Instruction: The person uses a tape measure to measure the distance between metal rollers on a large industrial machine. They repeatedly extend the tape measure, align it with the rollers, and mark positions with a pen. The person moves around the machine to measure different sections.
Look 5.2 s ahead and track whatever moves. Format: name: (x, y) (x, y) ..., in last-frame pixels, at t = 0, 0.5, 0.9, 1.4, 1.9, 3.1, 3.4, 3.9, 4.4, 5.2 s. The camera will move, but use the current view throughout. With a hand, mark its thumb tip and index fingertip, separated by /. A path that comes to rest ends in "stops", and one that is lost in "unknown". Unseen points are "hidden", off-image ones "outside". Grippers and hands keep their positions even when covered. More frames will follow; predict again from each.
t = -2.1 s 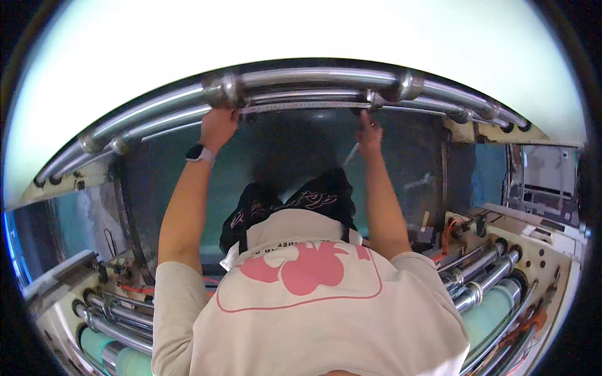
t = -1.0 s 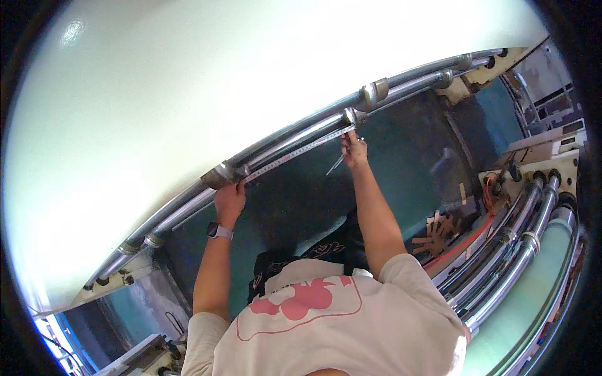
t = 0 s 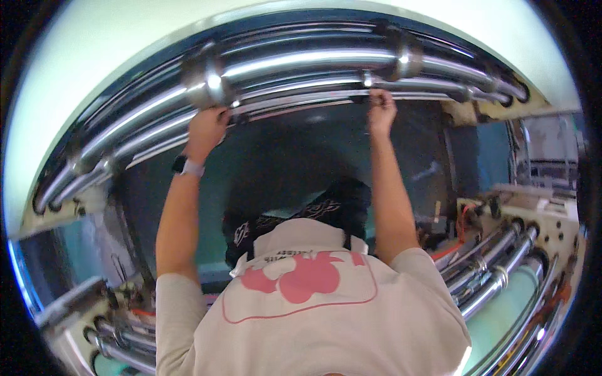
metal hex keys: (359, 125) (372, 122) (372, 121) (374, 120) (360, 135) (349, 130) (355, 135) hidden hidden (343, 127)
right hand: (372, 92)/(373, 94) (377, 85)/(378, 89) (377, 84)/(379, 88) (377, 85)/(379, 88) (371, 97)/(372, 102) (368, 96)/(357, 99) (367, 98)/(362, 103) (377, 88)/(377, 91) (381, 86)/(380, 90) (366, 95)/(357, 100)

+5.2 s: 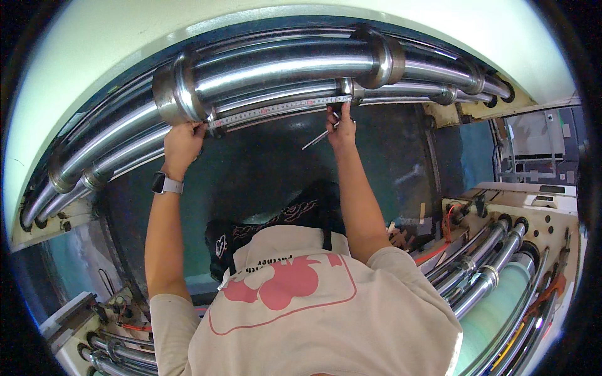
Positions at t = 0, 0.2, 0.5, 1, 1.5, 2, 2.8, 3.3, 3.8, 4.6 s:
metal hex keys: (323, 135) (323, 135) (323, 134) (323, 134) (338, 143) (354, 127) (353, 125) (353, 124) (354, 122) (345, 165)
right hand: (347, 102)/(337, 107) (349, 102)/(337, 106) (347, 100)/(338, 107) (347, 101)/(337, 108) (349, 105)/(347, 110) (356, 91)/(357, 94) (359, 90)/(360, 95) stops

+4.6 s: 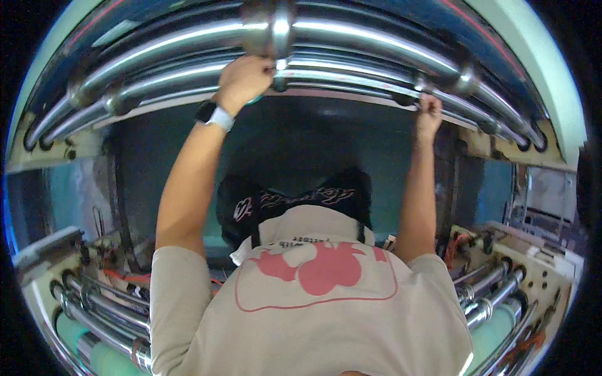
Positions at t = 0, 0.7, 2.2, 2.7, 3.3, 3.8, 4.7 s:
tape measure: (346, 80) (308, 128) (345, 78) stops
metal hex keys: (391, 160) (372, 190) (414, 119) (415, 118) (407, 127) (387, 119) (388, 120)
left hand: (270, 70)/(269, 72) (239, 141)/(236, 141) (270, 73)/(264, 74) (275, 70)/(269, 70) (269, 70)/(263, 72) (267, 72)/(256, 74) (267, 72)/(256, 76)
right hand: (423, 95)/(424, 97) (377, 163)/(366, 171) (424, 93)/(423, 97) (426, 92)/(425, 95) (423, 101)/(420, 105) (411, 98)/(398, 100) (413, 97)/(400, 100)

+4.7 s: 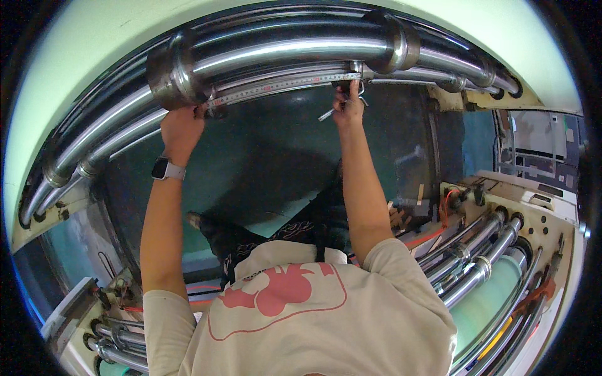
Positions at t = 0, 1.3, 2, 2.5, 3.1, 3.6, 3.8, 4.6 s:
metal hex keys: (336, 109) (336, 109) (354, 109) (360, 102) (362, 101) (361, 106) (349, 115) (340, 112)
left hand: (203, 105)/(195, 110) (203, 106)/(195, 112) (204, 106)/(197, 111) (207, 104)/(203, 104) (209, 99)/(205, 99) (208, 102)/(204, 100) (202, 103)/(200, 102) (203, 105)/(195, 110)
right hand: (356, 80)/(345, 86) (353, 82)/(343, 87) (363, 79)/(364, 83) (365, 75)/(369, 80) (366, 73)/(369, 77) (365, 75)/(369, 80) (360, 84)/(359, 90) (355, 83)/(344, 88)

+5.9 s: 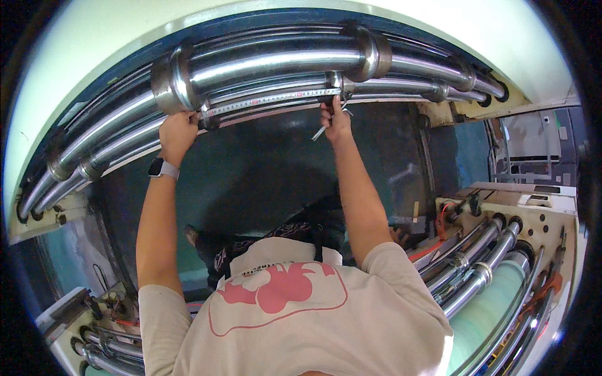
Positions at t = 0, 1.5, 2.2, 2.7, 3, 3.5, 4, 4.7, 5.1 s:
metal hex keys: (327, 125) (347, 110) (347, 113) (346, 114) (347, 114) (346, 115) (346, 114) (336, 128) (324, 129)
right hand: (337, 96)/(329, 103) (348, 84)/(351, 89) (348, 87)/(351, 92) (348, 87)/(350, 92) (348, 87)/(350, 92) (348, 88)/(350, 93) (349, 87)/(352, 93) (343, 99)/(347, 106) (342, 98)/(328, 103)

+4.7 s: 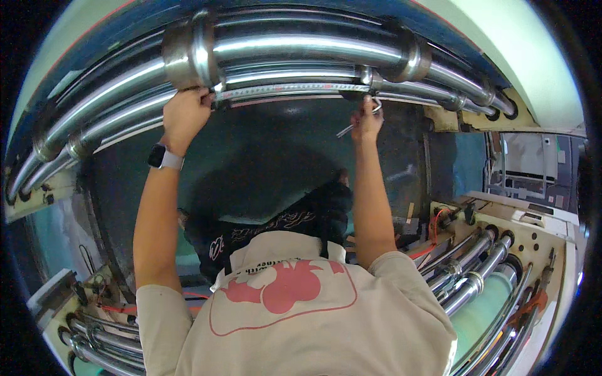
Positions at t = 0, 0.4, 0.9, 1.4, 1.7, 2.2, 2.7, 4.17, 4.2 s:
metal hex keys: (355, 124) (342, 124) (343, 124) (343, 124) (344, 123) (343, 123) (346, 115) stops
right hand: (367, 96)/(368, 104) (365, 95)/(349, 97) (365, 94)/(349, 97) (365, 95)/(349, 97) (364, 93)/(350, 97) (364, 93)/(351, 96) (381, 94)/(351, 88) (376, 92)/(350, 86) (376, 92)/(350, 87)

